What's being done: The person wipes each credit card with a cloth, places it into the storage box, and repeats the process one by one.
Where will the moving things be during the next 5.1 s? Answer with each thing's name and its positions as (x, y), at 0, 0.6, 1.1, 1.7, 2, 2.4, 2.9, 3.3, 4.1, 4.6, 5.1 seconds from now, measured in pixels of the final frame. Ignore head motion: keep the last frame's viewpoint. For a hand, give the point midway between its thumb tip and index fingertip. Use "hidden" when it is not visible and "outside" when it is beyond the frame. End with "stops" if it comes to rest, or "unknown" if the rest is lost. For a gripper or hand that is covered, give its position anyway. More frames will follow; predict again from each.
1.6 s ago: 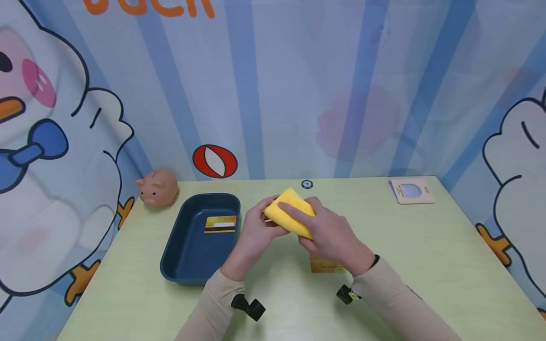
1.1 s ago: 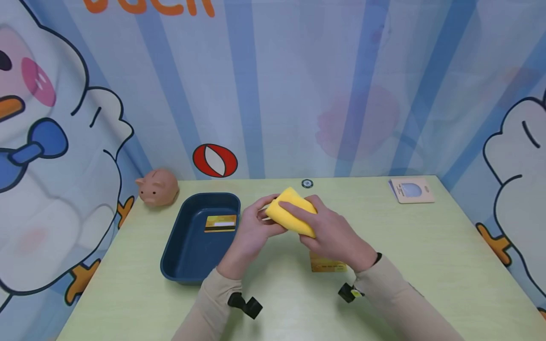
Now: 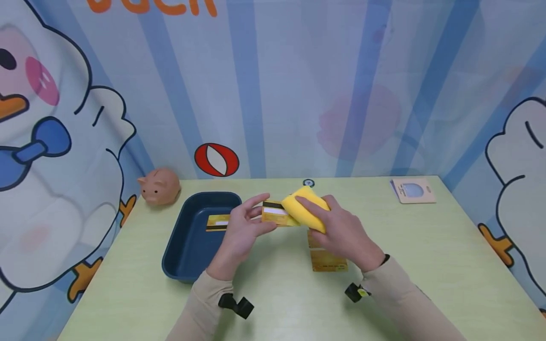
yellow cloth: (306, 208) (319, 207) (323, 207) (326, 206) stops
gold credit card: (281, 213) (269, 209) (236, 197) (215, 208) (219, 216) (223, 220) stops
left hand: (272, 205) (261, 202) (231, 191) (214, 203) (218, 209) (223, 209) (220, 209) (220, 209) (271, 202) (289, 214) (285, 217)
right hand: (302, 211) (313, 210) (317, 210) (320, 208) stops

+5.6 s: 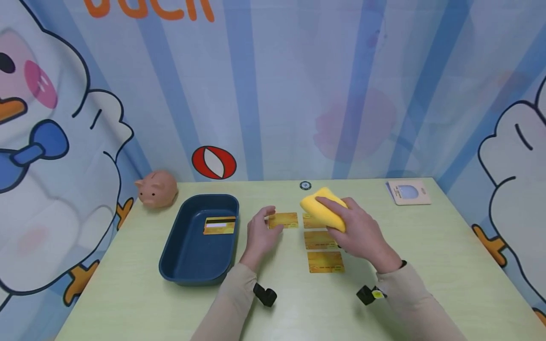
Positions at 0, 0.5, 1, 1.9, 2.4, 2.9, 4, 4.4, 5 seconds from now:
yellow cloth: (324, 208) (325, 209) (324, 209) (322, 209) (322, 210) (324, 211) (312, 210) (302, 214) (300, 216)
left hand: (278, 213) (276, 211) (276, 214) (276, 219) (277, 218) (277, 218) (286, 213) (289, 212) (295, 209)
right hand: (319, 210) (319, 211) (319, 211) (317, 211) (318, 212) (319, 213) (308, 212) (299, 216) (296, 219)

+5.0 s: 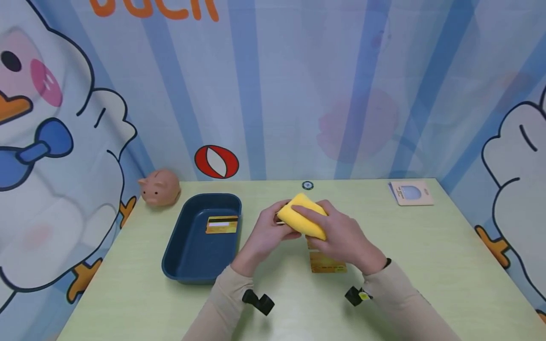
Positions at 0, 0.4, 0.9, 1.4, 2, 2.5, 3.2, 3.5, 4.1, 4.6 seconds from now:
yellow cloth: (303, 216) (303, 215) (303, 215) (303, 213) (307, 212) (312, 211) (320, 210) (323, 210) (329, 206) (330, 204)
left hand: (297, 209) (297, 206) (297, 206) (294, 205) (288, 202) (283, 202) (278, 201) (277, 201) (277, 202) (280, 207)
right hand: (298, 219) (296, 220) (298, 218) (301, 216) (304, 214) (309, 213) (317, 212) (318, 212) (323, 208) (324, 205)

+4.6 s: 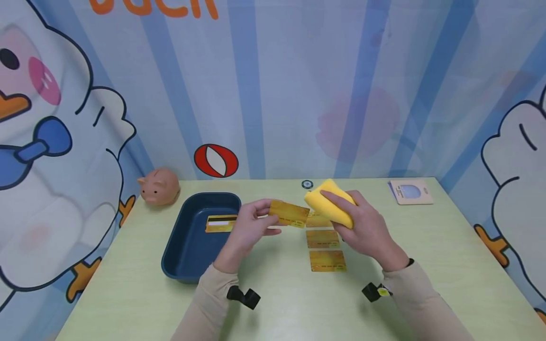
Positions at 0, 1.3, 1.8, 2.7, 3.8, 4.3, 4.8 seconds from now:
yellow cloth: (330, 203) (329, 204) (328, 203) (309, 204) (298, 210) (297, 210) (302, 209)
left hand: (280, 206) (283, 210) (285, 209) (290, 206) (294, 207) (290, 206) (285, 204)
right hand: (324, 204) (323, 205) (322, 205) (305, 206) (294, 215) (297, 215) (301, 212)

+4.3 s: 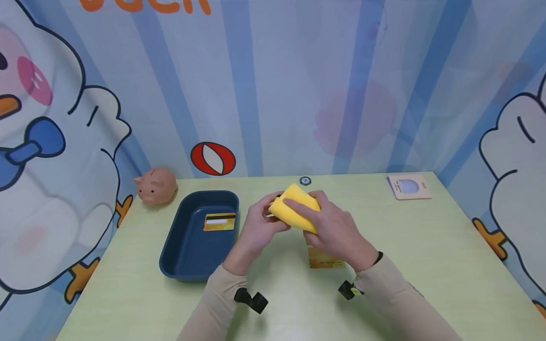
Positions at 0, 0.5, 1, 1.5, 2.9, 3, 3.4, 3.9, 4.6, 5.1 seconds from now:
yellow cloth: (295, 207) (300, 207) (308, 206) (310, 204) (322, 205) stops
gold credit card: (285, 210) (288, 209) (285, 209) (281, 208) (254, 204) (248, 204) (230, 207) (215, 216) (216, 238) (217, 240)
left hand: (288, 204) (282, 202) (278, 201) (273, 200) (247, 200) (242, 200) (224, 203) (211, 209) (214, 227) (215, 225)
right hand: (294, 212) (299, 210) (305, 208) (306, 207) (319, 208) stops

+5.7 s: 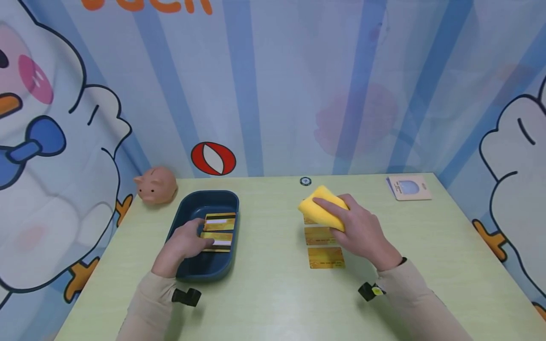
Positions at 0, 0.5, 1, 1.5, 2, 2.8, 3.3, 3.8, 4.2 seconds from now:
left hand: (213, 226) (212, 227) (215, 229) (219, 237) (220, 236) (238, 216) (288, 223) (313, 247) (312, 250)

